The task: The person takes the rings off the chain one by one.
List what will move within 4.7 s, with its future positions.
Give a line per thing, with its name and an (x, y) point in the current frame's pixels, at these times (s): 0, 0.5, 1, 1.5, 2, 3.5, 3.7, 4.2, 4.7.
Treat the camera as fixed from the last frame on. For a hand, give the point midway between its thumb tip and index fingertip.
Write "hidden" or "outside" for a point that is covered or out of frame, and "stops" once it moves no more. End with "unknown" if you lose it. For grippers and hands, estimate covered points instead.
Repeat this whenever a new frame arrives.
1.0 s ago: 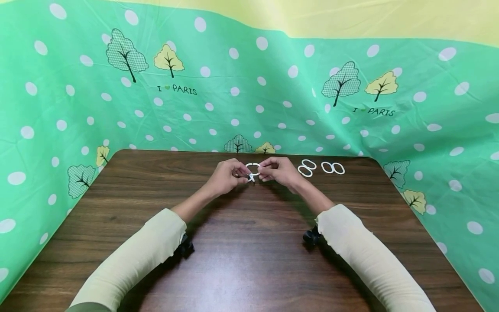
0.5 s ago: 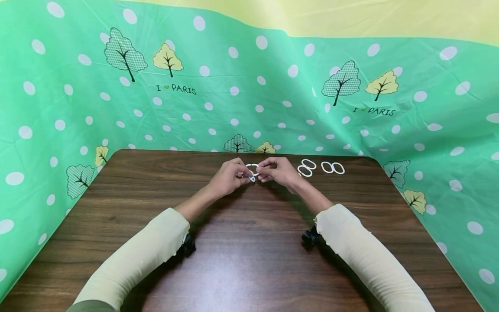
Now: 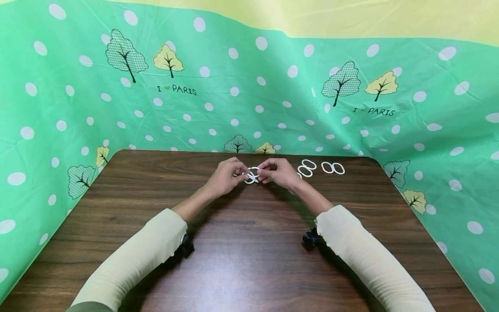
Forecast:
left hand: (256, 176) (255, 174) (255, 173) (254, 175) (253, 175) (252, 172) (252, 172) (251, 169) (253, 166)

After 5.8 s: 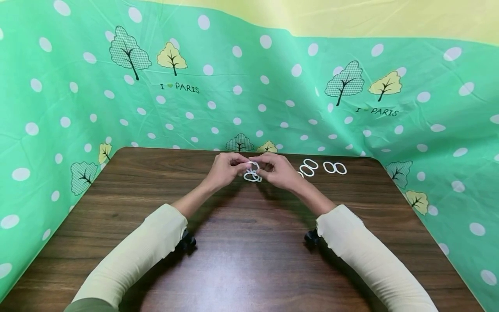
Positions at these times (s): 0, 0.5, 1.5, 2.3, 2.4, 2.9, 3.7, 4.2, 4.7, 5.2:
white plastic ring: (255, 168) (256, 170) (264, 170) (268, 173) (267, 174) (265, 174) (262, 171) (262, 169) (262, 166) (262, 163)
white plastic ring: (256, 176) (257, 179) (264, 182) (267, 184) (268, 185) (268, 184) (266, 182) (262, 181) (260, 178) (259, 174)
white plastic ring: (250, 178) (249, 179) (256, 182) (259, 184) (259, 184) (259, 184) (258, 182) (257, 184) hidden hidden
left hand: (258, 165) (262, 166) (249, 160) (249, 170) (250, 171) (253, 174) (263, 175) (265, 184) (267, 184) (267, 178)
right hand: (260, 166) (257, 166) (268, 166) (273, 168) (273, 169) (271, 169) (269, 166) (271, 164) (272, 161) (274, 159)

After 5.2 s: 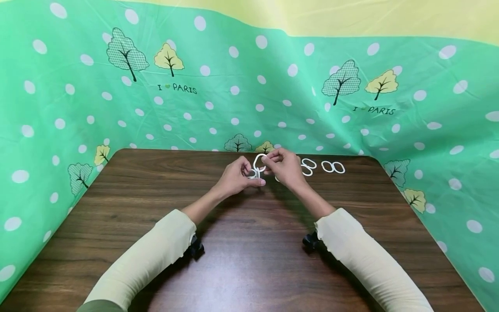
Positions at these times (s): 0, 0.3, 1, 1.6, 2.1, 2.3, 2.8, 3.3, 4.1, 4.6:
white plastic ring: (260, 163) (262, 162) (258, 164) (253, 166) (255, 167) (255, 168) (256, 167) (259, 170) (264, 172) (265, 184)
white plastic ring: (257, 174) (259, 173) (254, 172) (253, 176) (253, 176) (254, 177) (253, 175) (252, 174) (246, 171) (247, 171)
left hand: (265, 178) (267, 180) (262, 173) (258, 174) (258, 177) (259, 179) (259, 177) (260, 180) (250, 172) (251, 171)
right hand: (272, 158) (273, 158) (269, 160) (265, 164) (266, 165) (266, 166) (267, 165) (271, 168) (276, 169) (275, 180)

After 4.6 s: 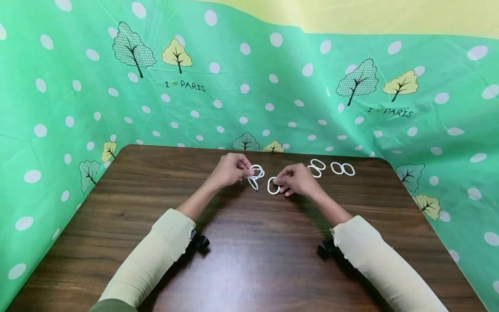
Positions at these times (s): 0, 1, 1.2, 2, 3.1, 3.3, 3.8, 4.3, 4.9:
white plastic ring: (255, 172) (258, 172) (259, 172) (264, 167) (271, 176) (271, 177) (267, 180) stops
white plastic ring: (253, 183) (255, 184) (257, 184) (260, 174) (260, 178) (259, 178) (258, 175) (258, 170) (257, 174)
left hand: (259, 172) (263, 173) (264, 173) (268, 178) (271, 179) (271, 179) (271, 176) stops
right hand: (283, 181) (267, 170) (266, 170) (271, 165) (280, 172) (278, 174) (276, 175) stops

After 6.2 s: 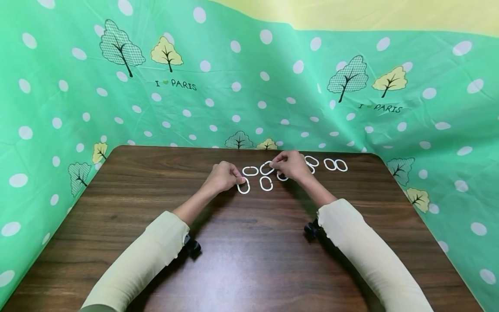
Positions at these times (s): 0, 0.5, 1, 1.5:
left hand: (249, 181) (249, 180) (248, 180) (240, 174)
right hand: (280, 165) (281, 166) (288, 167) (306, 174)

